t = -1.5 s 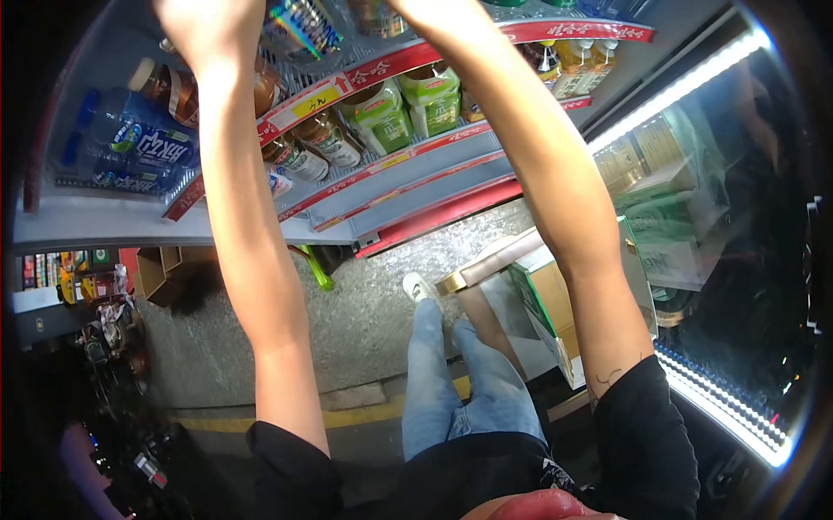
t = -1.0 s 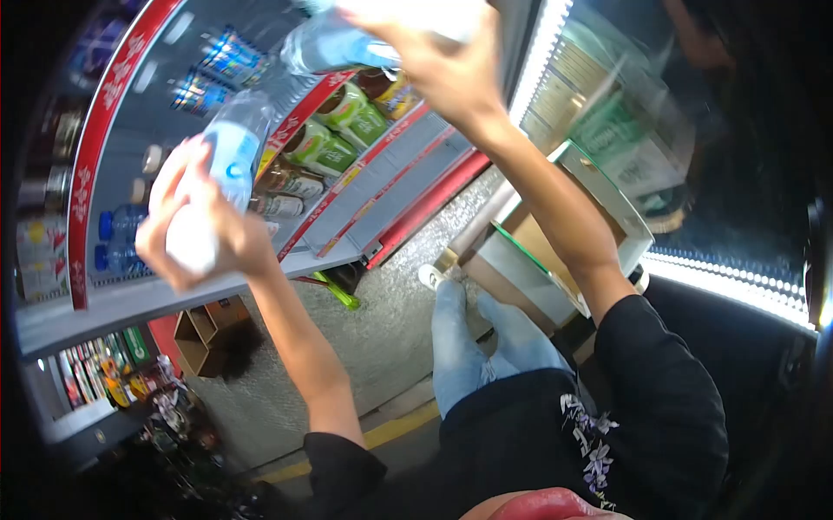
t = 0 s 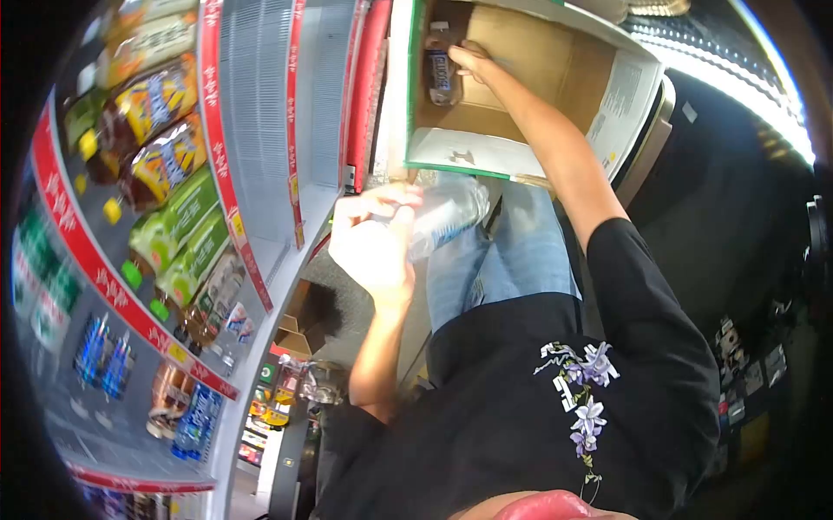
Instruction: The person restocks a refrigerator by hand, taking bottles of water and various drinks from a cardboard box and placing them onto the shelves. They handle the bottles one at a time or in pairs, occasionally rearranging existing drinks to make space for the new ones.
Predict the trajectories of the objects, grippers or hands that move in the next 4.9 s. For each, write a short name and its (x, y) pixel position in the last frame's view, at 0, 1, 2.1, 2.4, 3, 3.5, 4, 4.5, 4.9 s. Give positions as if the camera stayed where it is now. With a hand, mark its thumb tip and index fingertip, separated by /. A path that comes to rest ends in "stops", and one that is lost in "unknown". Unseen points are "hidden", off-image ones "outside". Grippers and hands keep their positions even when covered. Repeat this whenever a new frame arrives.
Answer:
clear bottle with shiny blue label: (439, 214) (469, 63) hidden hidden hidden (473, 63) stops
clear bottle with shiny blue label: (94, 348) (94, 348) (94, 348) (93, 350) (136, 431) (544, 95) (505, 80) (500, 69) (500, 69)
clear bottle with shiny blue label: (120, 364) (120, 364) (120, 364) (116, 365) (138, 426) (411, 136) (455, 143) (473, 87) (459, 80)
left hand: (412, 205)/(385, 208) (429, 125)/(434, 82) (130, 434)/(111, 446) (101, 373)/(122, 401) (123, 427)/(146, 452) (362, 101)/(367, 88) (446, 98)/(462, 120) (468, 114)/(480, 94) (472, 111)/(485, 104)
right hand: (445, 44)/(454, 45) (476, 91)/(475, 82) (140, 426)/(107, 435) (107, 372)/(72, 348) (150, 435)/(104, 453) (526, 86)/(539, 79) (494, 80)/(526, 68) (479, 92)/(487, 73) (477, 112)/(487, 83)

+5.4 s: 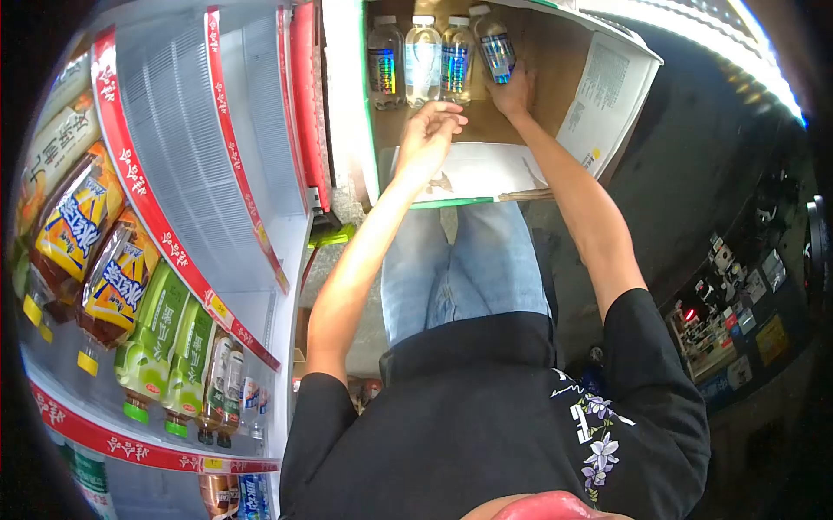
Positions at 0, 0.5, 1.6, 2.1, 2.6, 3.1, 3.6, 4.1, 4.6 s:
clear bottle with shiny blue label: (495, 49) (484, 68) stops
clear bottle with blue, white and orange label: hidden hidden (261, 437) (272, 434) (285, 430) (359, 385) (545, 327) (519, 77) (493, 113)
clear bottle with blue, white and orange label: hidden hidden (272, 446) (267, 417) (291, 401) (360, 382) (438, 266) (451, 128) (453, 105)
left hand: (453, 119)/(461, 110) (461, 113)/(468, 103) (297, 421)/(279, 438) (277, 414)/(262, 426) (294, 393)/(283, 407) (337, 403)/(331, 365) (388, 252)/(414, 215) (421, 84)/(434, 85) (407, 93)/(421, 86)
right hand: (488, 72)/(512, 63) (485, 91)/(503, 76) (353, 346)/(334, 350) (273, 417)/(246, 427) (290, 392)/(273, 408) (375, 338)/(351, 292) (584, 268)/(500, 213) (497, 68)/(536, 49) (456, 124)/(441, 110)

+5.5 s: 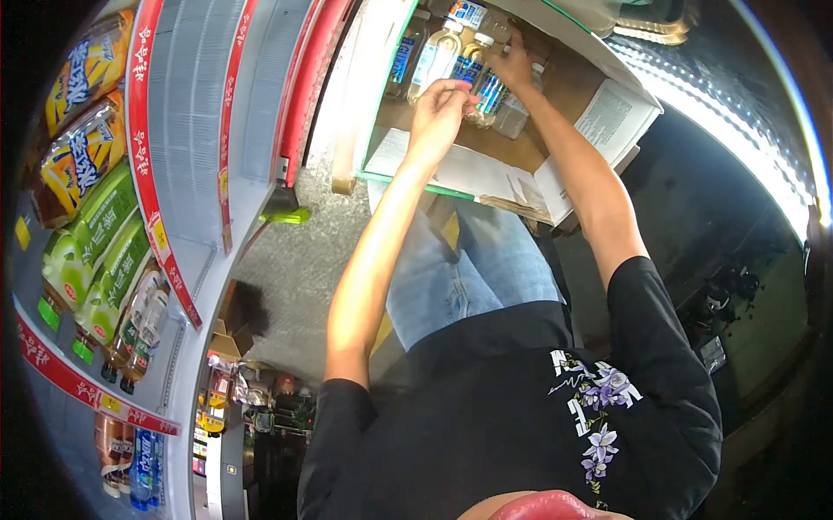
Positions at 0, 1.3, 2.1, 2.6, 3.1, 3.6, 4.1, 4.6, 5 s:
clear bottle with blue, white and orange label: hidden hidden hidden (167, 427) (172, 424) (223, 418) (534, 284) (525, 58) (535, 54)
clear bottle with blue, white and orange label: (150, 354) (150, 354) hidden hidden (180, 371) (257, 413) (425, 244) (447, 146) (445, 145)
left hand: (461, 89)/(472, 85) (216, 328)/(199, 335) (157, 357)/(144, 380) (165, 367)/(151, 389) (186, 367)/(176, 384) (247, 439)/(222, 411) (383, 178)/(447, 196) (454, 86)/(466, 110) (444, 82)/(455, 102)
right hand: (484, 49)/(506, 22) (259, 264)/(238, 264) (164, 352)/(145, 350) (176, 365)/(153, 376) (187, 335)/(173, 347) (267, 360)/(261, 318) (553, 155)/(498, 166) (529, 38)/(510, 37) (514, 35)/(521, 36)

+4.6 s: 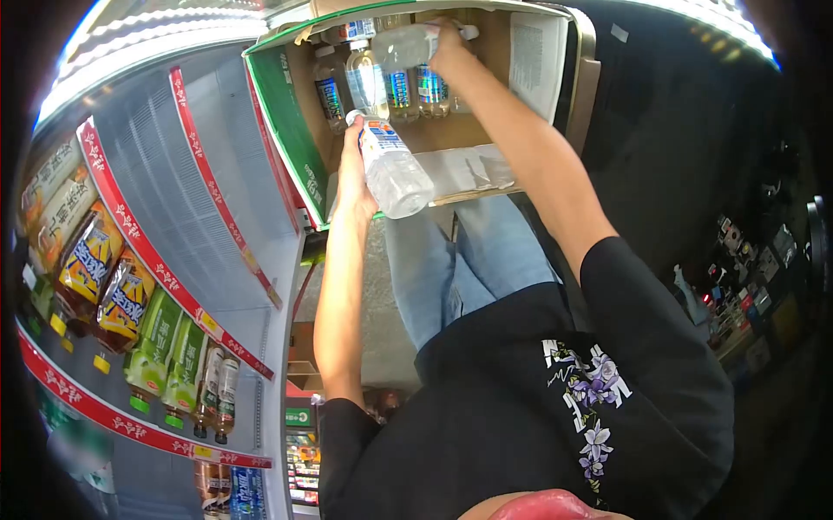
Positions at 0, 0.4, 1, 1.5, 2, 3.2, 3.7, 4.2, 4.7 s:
clear bottle with blue, white and orange label: (416, 45) (433, 34) (326, 101) stops
clear bottle with blue, white and orange label: (389, 165) (389, 162) (383, 157) (371, 130) (366, 95) (364, 98) (360, 99) (365, 94) (360, 127)
left hand: (359, 116)/(388, 125) (354, 115)/(380, 122) (345, 117)/(365, 121) (341, 120)/(332, 123) (403, 133)/(404, 116) (425, 176)/(419, 173) (418, 174)/(413, 170) (414, 180)/(408, 182) (393, 230)/(385, 223)
right hand: (433, 13)/(418, 21) (417, 19)/(428, 14) (335, 76)/(346, 77) (349, 109)/(347, 126) (373, 109)/(378, 71) (358, 114)/(385, 77) (369, 117)/(382, 94) (369, 113)/(379, 87) (369, 139)/(374, 111)

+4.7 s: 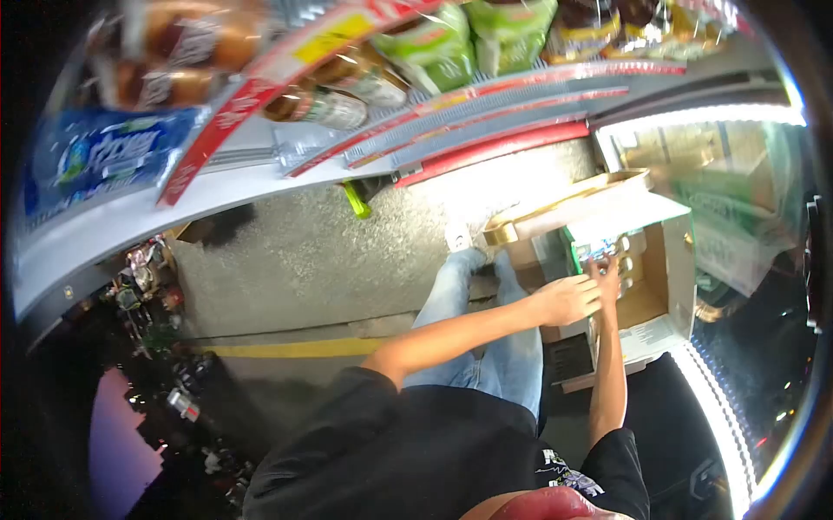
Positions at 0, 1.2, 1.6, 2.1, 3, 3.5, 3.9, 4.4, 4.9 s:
green-capped water bottle: hidden hidden hidden hidden (625, 300) (663, 293) stops
green-capped water bottle: hidden hidden hidden hidden (592, 314) (571, 266) (657, 329) (604, 270) (611, 266)
left hand: (586, 309)/(589, 302) (442, 296)/(458, 254) unknown
right hand: (592, 259)/(604, 256) (581, 313)/(596, 300) unknown

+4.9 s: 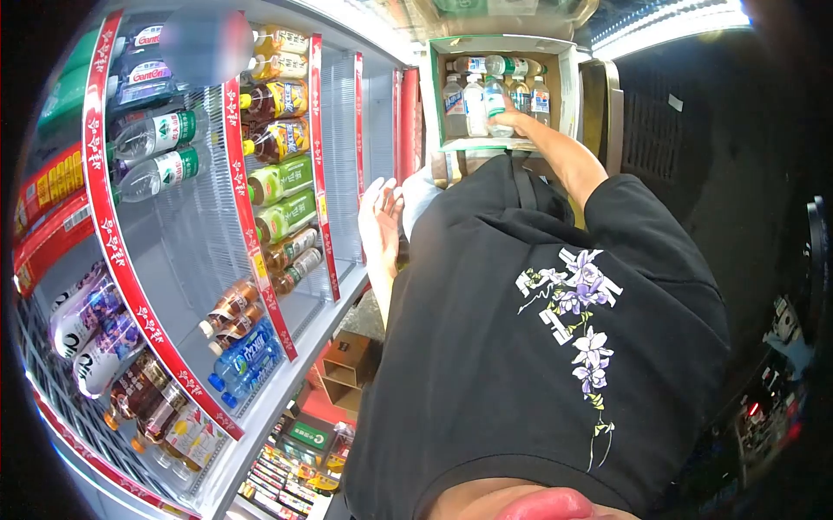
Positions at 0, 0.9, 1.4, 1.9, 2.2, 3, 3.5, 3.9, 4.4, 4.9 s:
green-capped water bottle: (154, 135) (154, 135) (155, 148) (180, 109) (410, 51) (519, 109) (513, 129) (513, 129) hidden hidden
green-capped water bottle: (156, 174) (152, 183) (161, 200) (190, 229) (272, 219) (418, 159) (515, 91) (543, 95) hidden hidden
left hand: (372, 190)/(381, 180) (163, 168)/(136, 209) (171, 175)/(145, 221) (199, 206)/(168, 246) (259, 236)/(233, 208) (399, 129)/(414, 127) (437, 145)/(450, 131) (379, 188)/(387, 177) (293, 241)/(285, 233) (97, 385)/(78, 402)
right hand: (485, 115)/(499, 99) (213, 137)/(182, 136) (194, 162)/(169, 165) (189, 98)/(198, 95) (408, 13)/(375, 34) (510, 119)/(504, 110) (502, 105)/(511, 93) (529, 127)/(532, 120) (410, 121)/(401, 118) (90, 361)/(47, 373)

